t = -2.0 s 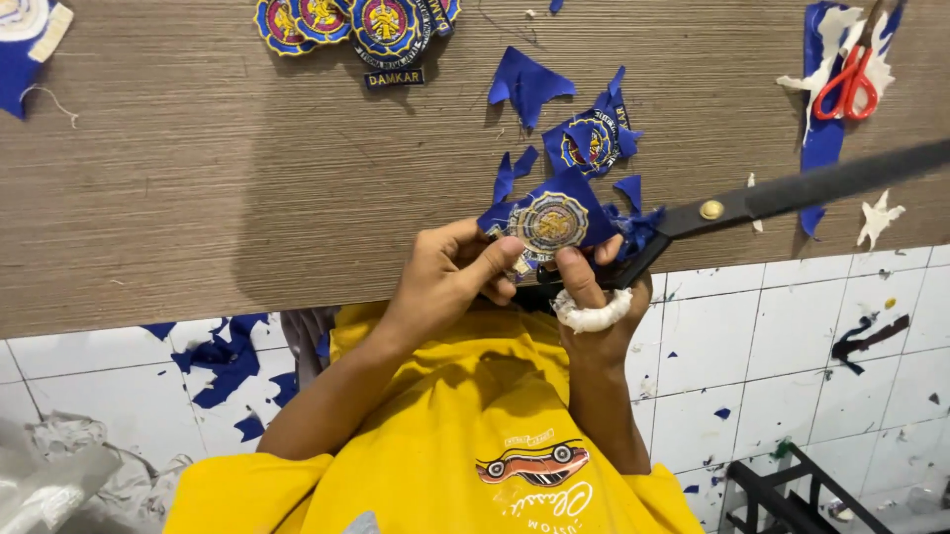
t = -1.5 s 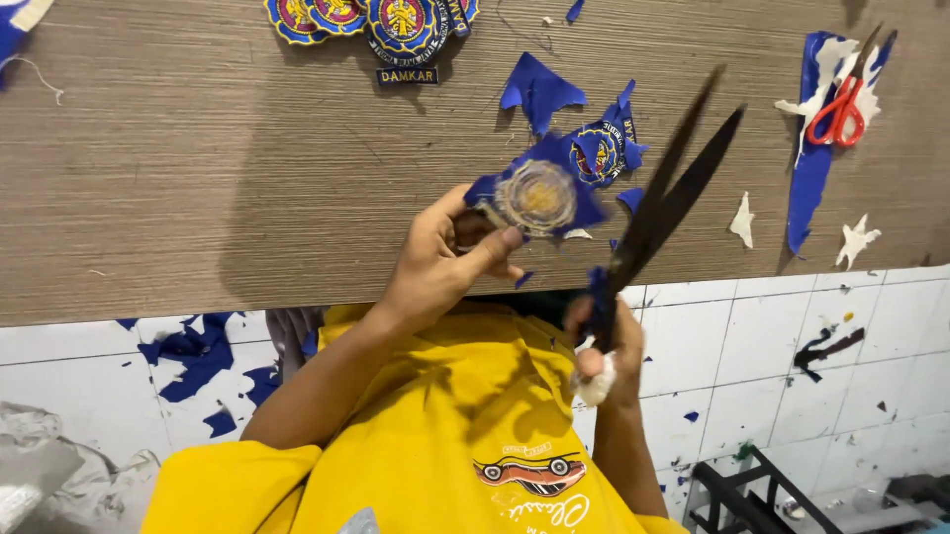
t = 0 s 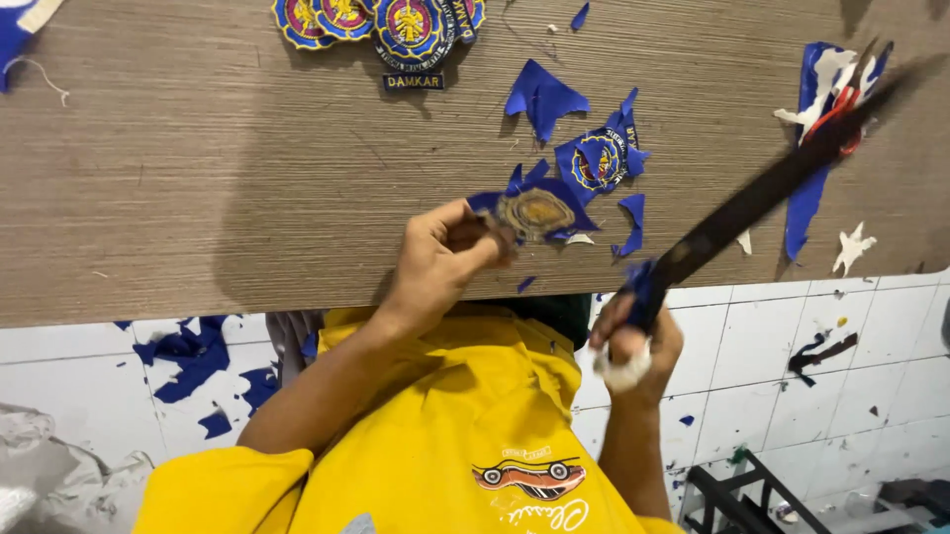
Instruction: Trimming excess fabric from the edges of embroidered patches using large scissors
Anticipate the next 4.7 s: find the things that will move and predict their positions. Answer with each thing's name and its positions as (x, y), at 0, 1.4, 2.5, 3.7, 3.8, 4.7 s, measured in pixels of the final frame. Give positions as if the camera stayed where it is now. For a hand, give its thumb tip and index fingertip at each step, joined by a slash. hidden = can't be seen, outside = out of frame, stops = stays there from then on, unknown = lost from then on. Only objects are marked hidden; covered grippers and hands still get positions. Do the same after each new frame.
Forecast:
large black scissors: (689, 254) (546, 310) (540, 308) (556, 311) (554, 310) (547, 306)
embroidered patch on blue fabric: (534, 212) (525, 204) (517, 201) (518, 199) (517, 198) (544, 206)
left hand: (510, 242)/(509, 223) (502, 246)/(472, 161) (498, 242)/(469, 172) (500, 224)/(496, 224) (506, 223)/(491, 232) (509, 241)/(506, 243)
right hand: (623, 349)/(614, 317) (580, 420)/(565, 403) (565, 408)/(555, 402) (560, 418)/(578, 403) (562, 416)/(574, 400) (590, 413)/(553, 397)

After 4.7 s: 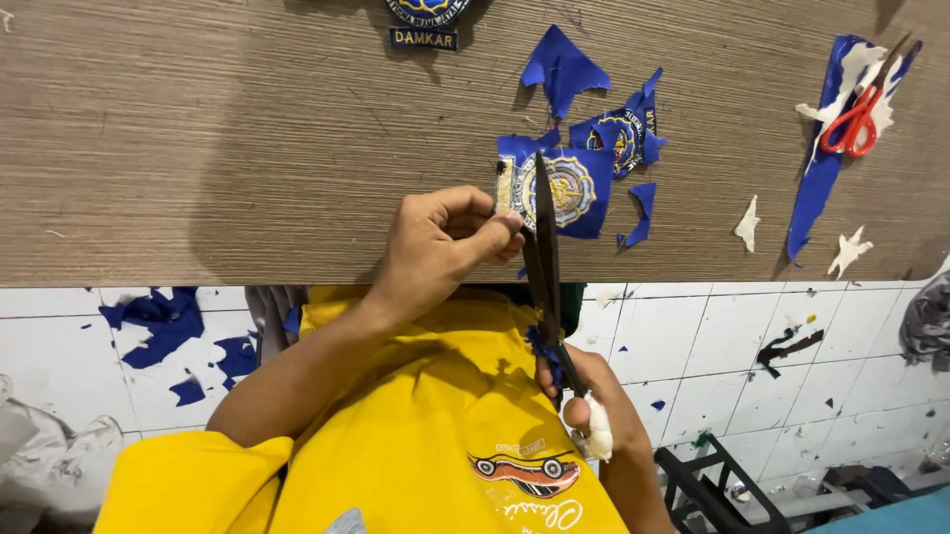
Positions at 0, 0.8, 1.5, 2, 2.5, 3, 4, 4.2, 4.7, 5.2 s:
large black scissors: (549, 297) (545, 296) (544, 299) (535, 286) (541, 282) (551, 284) (558, 277) (558, 277) (566, 276) (569, 270)
embroidered patch on blue fabric: (557, 191) (552, 195) (556, 204) (526, 177) (522, 187) (519, 210) (516, 201) (512, 204) (524, 238) (525, 235)
left hand: (516, 227)/(513, 229) (515, 226)/(499, 241) (511, 230)/(506, 233) (508, 229)/(489, 248) (527, 217)/(493, 204) (531, 239)/(508, 216) (523, 237)/(507, 169) (526, 217)/(517, 178) (541, 238)/(539, 220) (543, 233)/(542, 221)
right hand: (590, 411)/(547, 389) (586, 410)/(548, 390) (579, 415)/(551, 389) (567, 415)/(525, 393) (569, 416)/(530, 387) (567, 420)/(539, 387) (574, 404)/(548, 376) (552, 359)/(546, 378) (580, 408)/(546, 370) (578, 393)/(550, 367)

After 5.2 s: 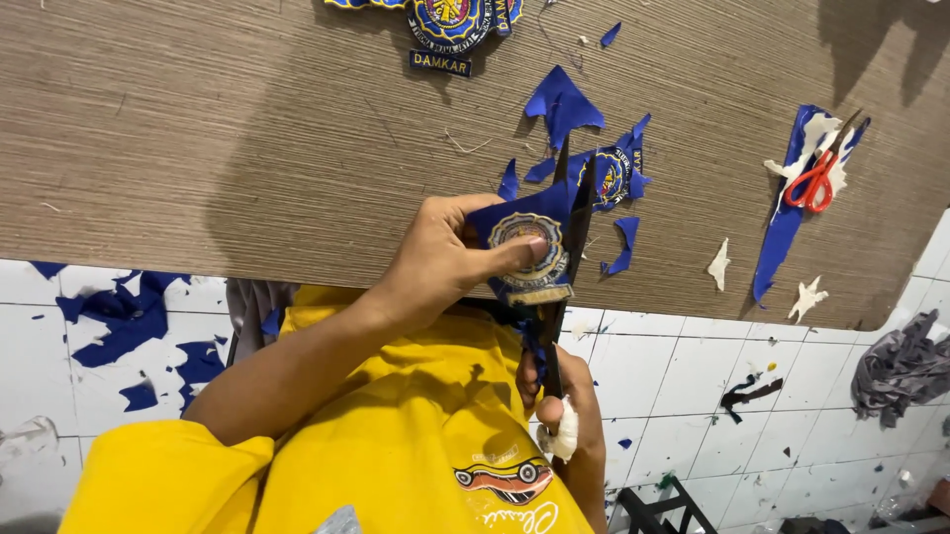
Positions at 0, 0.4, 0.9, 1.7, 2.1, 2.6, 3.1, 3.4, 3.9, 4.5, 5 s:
embroidered patch on blue fabric: (524, 246) (522, 243) (520, 242) (522, 242) (521, 242) (526, 251) (519, 238) (511, 218) (508, 235) stops
left hand: (542, 244)/(541, 235) (542, 244)/(534, 234) (542, 246)/(537, 235) (540, 240)/(541, 238) (539, 238)/(535, 244) (551, 253)/(545, 244) (541, 249)/(531, 232) (527, 225)/(527, 226) (523, 243)/(512, 253) (526, 244)/(520, 252) (525, 245)/(524, 247)
right hand: (561, 405)/(533, 382) (560, 421)/(532, 386) (559, 428)/(526, 383) (564, 411)/(524, 385) (562, 416)/(535, 382) (556, 411)/(525, 370) (544, 352)/(534, 368) (578, 426)/(531, 389) (587, 432)/(544, 404) (582, 432)/(540, 400) (569, 428)/(540, 394)

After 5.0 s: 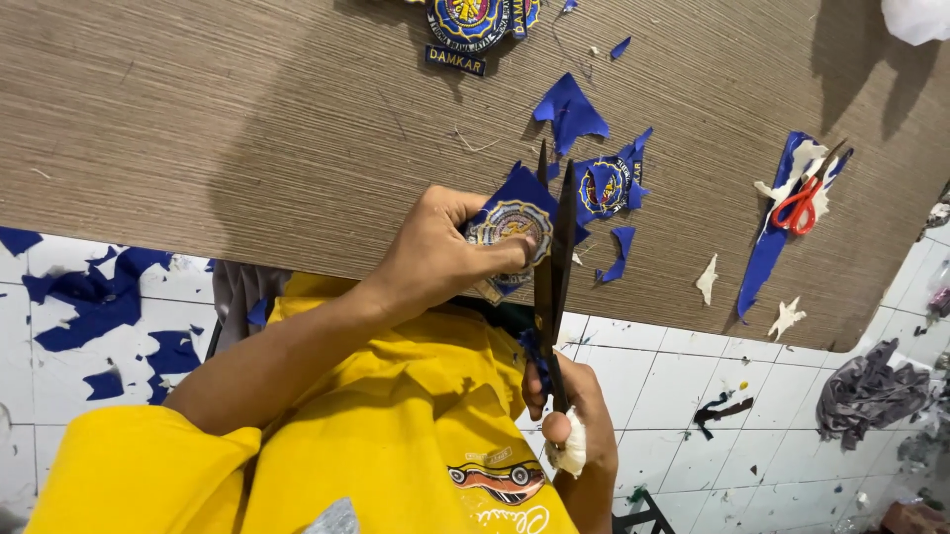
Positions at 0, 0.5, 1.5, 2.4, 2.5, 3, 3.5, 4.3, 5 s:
embroidered patch on blue fabric: (515, 233) (525, 243) (522, 250) (521, 253) (520, 253) (511, 248) (524, 247) stops
left hand: (531, 246)/(529, 248) (544, 247)/(523, 264) (545, 256)/(538, 262) (540, 252)/(490, 267) (539, 253)/(491, 272) (534, 249)/(474, 261) (545, 246)/(527, 262) (551, 250)/(545, 260) (544, 249)/(530, 259)
right hand: (565, 429)/(533, 396) (569, 417)/(520, 383) (573, 426)/(535, 389) (585, 431)/(531, 402) (576, 435)/(527, 383) (573, 425)/(526, 378) (574, 421)/(528, 378) (572, 422)/(525, 373) (575, 421)/(532, 385)

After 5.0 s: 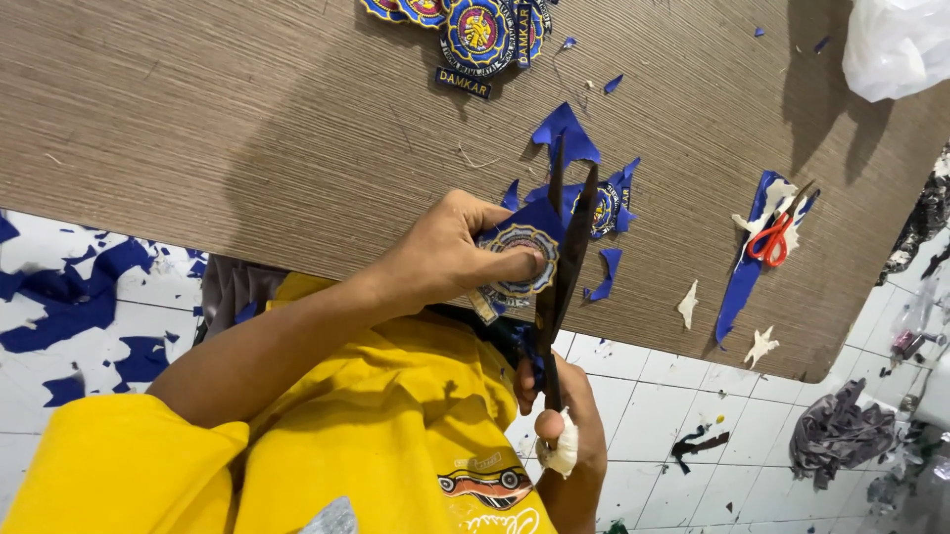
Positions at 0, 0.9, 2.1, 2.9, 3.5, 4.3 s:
large black scissors: (552, 300) (551, 308) (567, 284) (553, 312) (554, 304) (555, 294)
embroidered patch on blue fabric: (520, 258) (519, 264) (535, 242) (526, 221) (523, 227) (521, 239)
left hand: (540, 260)/(526, 269) (543, 257)/(546, 257) (546, 275)/(538, 216) (544, 247)/(535, 201) (540, 252)/(537, 206) (540, 256)/(523, 234)
right hand: (564, 423)/(521, 394) (570, 425)/(524, 366) (565, 412)/(522, 377) (575, 426)/(522, 378) (571, 422)/(531, 377) (568, 426)/(520, 389)

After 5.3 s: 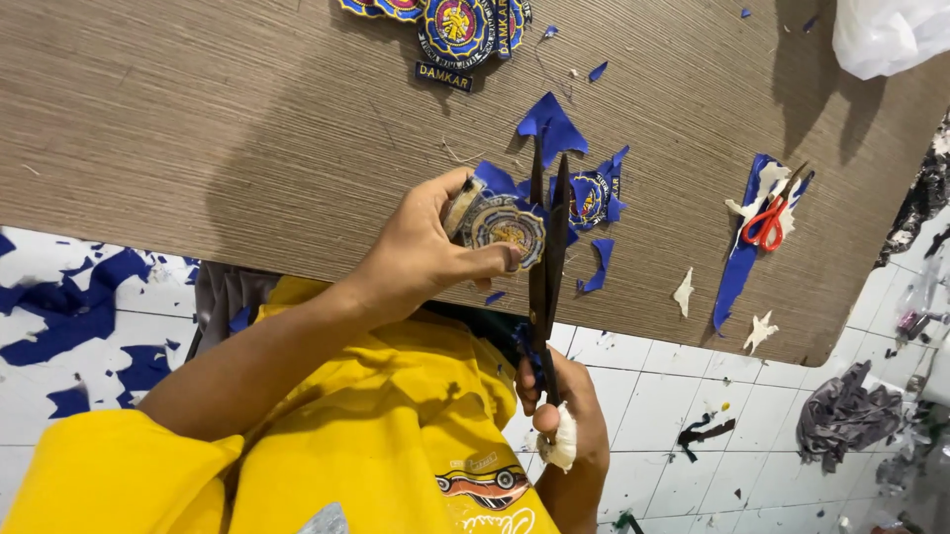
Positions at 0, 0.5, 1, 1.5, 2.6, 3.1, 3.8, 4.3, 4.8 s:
large black scissors: (545, 291) (535, 292) (534, 283) (536, 290) (533, 298) (532, 293) (534, 285) (562, 269) (522, 281)
embroidered patch on blue fabric: (500, 228) (487, 218) (497, 230) (488, 230) (489, 242) (494, 240) (499, 240) (486, 202) (453, 176)
left hand: (524, 252)/(511, 209) (495, 249)/(505, 193) (526, 243)/(501, 182) (513, 252)/(502, 174) (520, 249)/(503, 166) (524, 247)/(496, 161) (527, 245)/(495, 171) (510, 224)/(491, 193) (470, 185)/(440, 145)
right hand: (551, 419)/(526, 389) (558, 424)/(531, 398) (549, 414)/(506, 383) (552, 420)/(520, 388) (557, 423)/(515, 359) (544, 424)/(505, 384) (511, 406)/(503, 371) (536, 371)/(509, 354) (517, 400)/(489, 375)

